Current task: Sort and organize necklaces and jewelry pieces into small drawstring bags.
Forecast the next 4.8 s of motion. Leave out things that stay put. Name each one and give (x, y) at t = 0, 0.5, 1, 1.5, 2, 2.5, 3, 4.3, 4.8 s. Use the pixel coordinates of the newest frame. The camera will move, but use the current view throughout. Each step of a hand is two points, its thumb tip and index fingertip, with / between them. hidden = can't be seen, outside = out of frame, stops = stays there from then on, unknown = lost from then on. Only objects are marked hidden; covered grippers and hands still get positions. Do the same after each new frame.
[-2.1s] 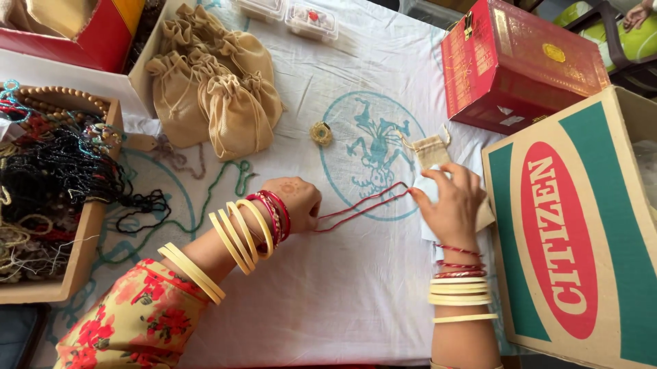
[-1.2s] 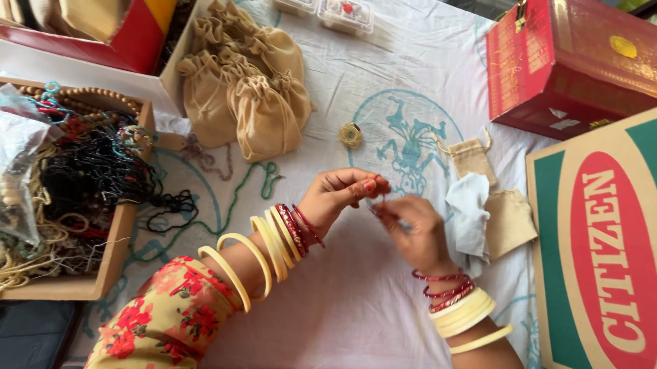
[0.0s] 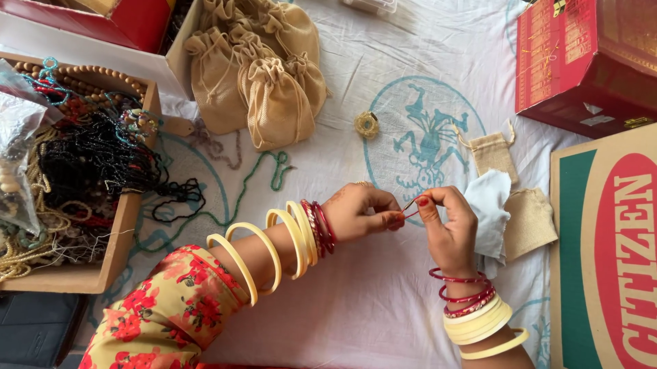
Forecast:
red bead necklace: (404, 212) (395, 205) (396, 181) (390, 209) (389, 206) (390, 209) (368, 174) (343, 146) (343, 146)
green bead necklace: (244, 187) (244, 187) (244, 187) (244, 187) (244, 187) (244, 187) (244, 187) hidden (377, 201)
left hand: (400, 218)/(396, 224) (380, 215)/(399, 203) (387, 196)/(403, 178) (389, 219)/(394, 206) (391, 217)/(390, 211) (392, 216)/(385, 201) (364, 169)/(369, 158) (305, 180)/(290, 171) (395, 186)/(391, 169)
right hand: (419, 198)/(422, 200) (399, 215)/(405, 213) (388, 216)/(394, 210) (405, 214)/(408, 206) (399, 213)/(395, 202) (398, 216)/(395, 213) (388, 203)/(391, 180) (390, 214)/(387, 196) (403, 210)/(394, 205)

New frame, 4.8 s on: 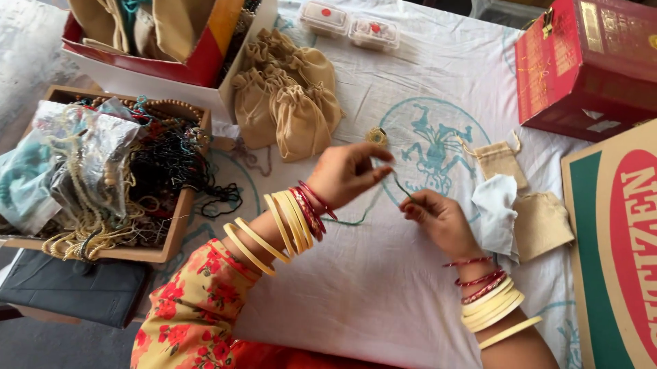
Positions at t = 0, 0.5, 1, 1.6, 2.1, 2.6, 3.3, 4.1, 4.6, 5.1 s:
green bead necklace: (378, 195) (408, 197) (402, 198) (393, 199) (429, 192) (428, 190) (422, 189) (414, 204) (413, 200) (409, 196)
left hand: (392, 181)/(390, 167) (312, 216)/(313, 193) (321, 212)/(321, 193) (340, 203)/(335, 193) (390, 215)/(386, 205) (393, 209)/(400, 202) (392, 210)/(396, 190) (391, 211)/(397, 190) (394, 208)/(397, 188) (395, 214)/(398, 193)
right hand: (410, 209)/(403, 206) (527, 172)/(531, 164) (455, 183)/(448, 174) (402, 213)/(402, 206) (398, 224)/(396, 218) (397, 215)/(397, 210) (403, 207)/(403, 200) (403, 210)/(409, 183) (403, 210)/(407, 187) (405, 212)/(411, 183)

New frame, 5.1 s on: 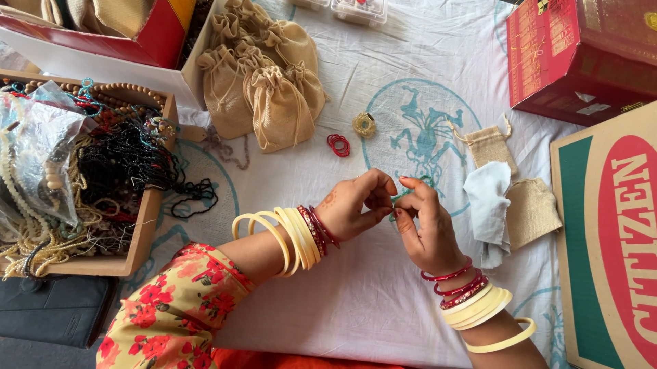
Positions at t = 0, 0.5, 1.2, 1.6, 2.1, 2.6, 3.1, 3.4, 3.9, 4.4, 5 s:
green bead necklace: (404, 195) (409, 189) (410, 187) (410, 186) (411, 185) (392, 190) (411, 176) (408, 187) (395, 184) (372, 183) (389, 186)
light blue cloth: (488, 206) (488, 206) (488, 206) (488, 206) (488, 206) (488, 206) (488, 206) (488, 206) (475, 189) (402, 164) (441, 166)
left hand: (387, 212)/(390, 190) (386, 207)/(383, 185) (386, 208)/(386, 189) (386, 208)/(386, 188) (389, 209)/(391, 191) (373, 183)/(375, 174) (361, 163)/(360, 163) (356, 173)/(355, 171) (344, 163)/(336, 148) (344, 191)/(337, 187) (344, 196)/(339, 193)
right hand: (398, 210)/(405, 180) (397, 209)/(398, 201) (399, 208)/(396, 204) (402, 209)/(395, 205) (399, 209)/(394, 207) (403, 213)/(404, 207) (462, 169)/(464, 165) (472, 178)/(487, 155) (484, 193)/(483, 178) (420, 181)/(403, 170) (448, 191)/(437, 174)

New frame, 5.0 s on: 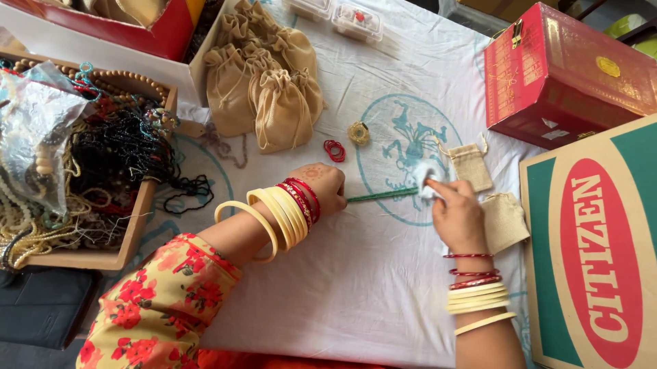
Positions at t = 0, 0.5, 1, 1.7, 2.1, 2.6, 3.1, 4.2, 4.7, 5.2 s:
green bead necklace: (383, 195) (386, 195) (388, 194) (424, 195) (387, 198) (389, 198) (381, 199) (359, 194) (479, 171) (415, 246)
light blue cloth: (429, 178) (434, 174) (438, 175) (372, 184) (430, 170) (439, 169) (415, 171) (520, 189) (520, 184) (534, 177)
left hand: (340, 203)/(335, 200) (339, 203)/(335, 199) (339, 203)/(335, 199) (344, 203)/(337, 198) (342, 202)/(336, 199) (340, 201)/(334, 199) (341, 201)/(335, 198) (435, 199)/(445, 188) (483, 171)/(489, 165) (364, 249)/(371, 241)
right hand: (433, 202)/(424, 186) (437, 195)/(428, 180) (442, 197)/(433, 181) (384, 210)/(375, 195) (429, 194)/(428, 180) (434, 192)/(433, 175) (419, 198)/(412, 185) (481, 184)/(486, 173) (480, 182)/(484, 171) (499, 185)/(504, 171)

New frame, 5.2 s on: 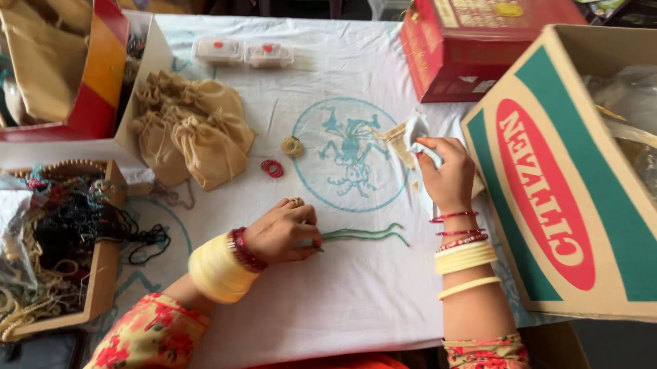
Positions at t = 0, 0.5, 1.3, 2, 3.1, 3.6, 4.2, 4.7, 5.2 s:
green bead necklace: (361, 235) (331, 221) (350, 211) (313, 234) (319, 228) (318, 227) (336, 212) (311, 233) (326, 204)
light blue cloth: (418, 139) (352, 182) (276, 226) (315, 219) (347, 199) (337, 200) (371, 171) (370, 191) (370, 191)
left hand: (314, 253)/(317, 243) (295, 243)/(296, 236) (288, 252)/(290, 245) (287, 256)/(290, 246) (284, 260)/(290, 255) (290, 256)/(289, 251) (303, 254)/(294, 237) (291, 245)/(283, 236) (304, 225)/(308, 216)
right hand: (425, 154)/(423, 140) (367, 207)/(359, 199) (318, 237)/(310, 222) (346, 232)/(337, 222) (368, 215)/(365, 205) (358, 220)/(359, 211) (391, 187)/(390, 174) (333, 228)/(330, 223) (342, 194)/(342, 189)

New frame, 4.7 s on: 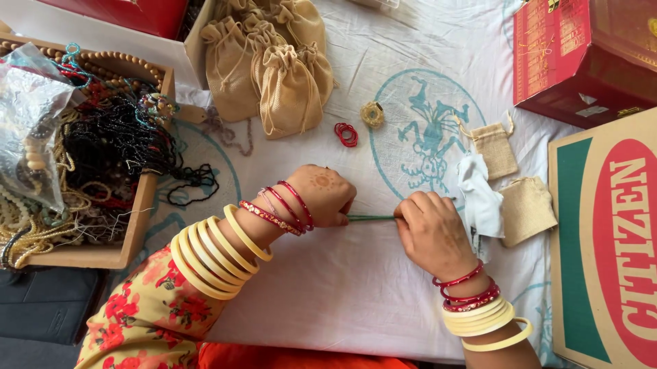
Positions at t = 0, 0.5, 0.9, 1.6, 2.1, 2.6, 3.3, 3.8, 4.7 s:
green bead necklace: (372, 217) (404, 196) (414, 195) (393, 199) (400, 195) (395, 183) (398, 199) (398, 216) (390, 230)
left hand: (343, 223)/(336, 211) (369, 207)/(372, 198) (386, 216)/(390, 220) (386, 203)/(390, 195) (393, 198)/(395, 207) (388, 188)/(400, 182) (389, 203)/(396, 195) (387, 217)/(389, 221) (381, 235)/(379, 227)
right hand: (398, 220)/(398, 214) (428, 192)/(435, 188) (443, 178)/(442, 173) (392, 211)/(397, 212) (401, 203)/(392, 205) (389, 208)/(385, 203) (396, 209)/(405, 201) (387, 230)/(394, 201) (386, 246)/(389, 222)

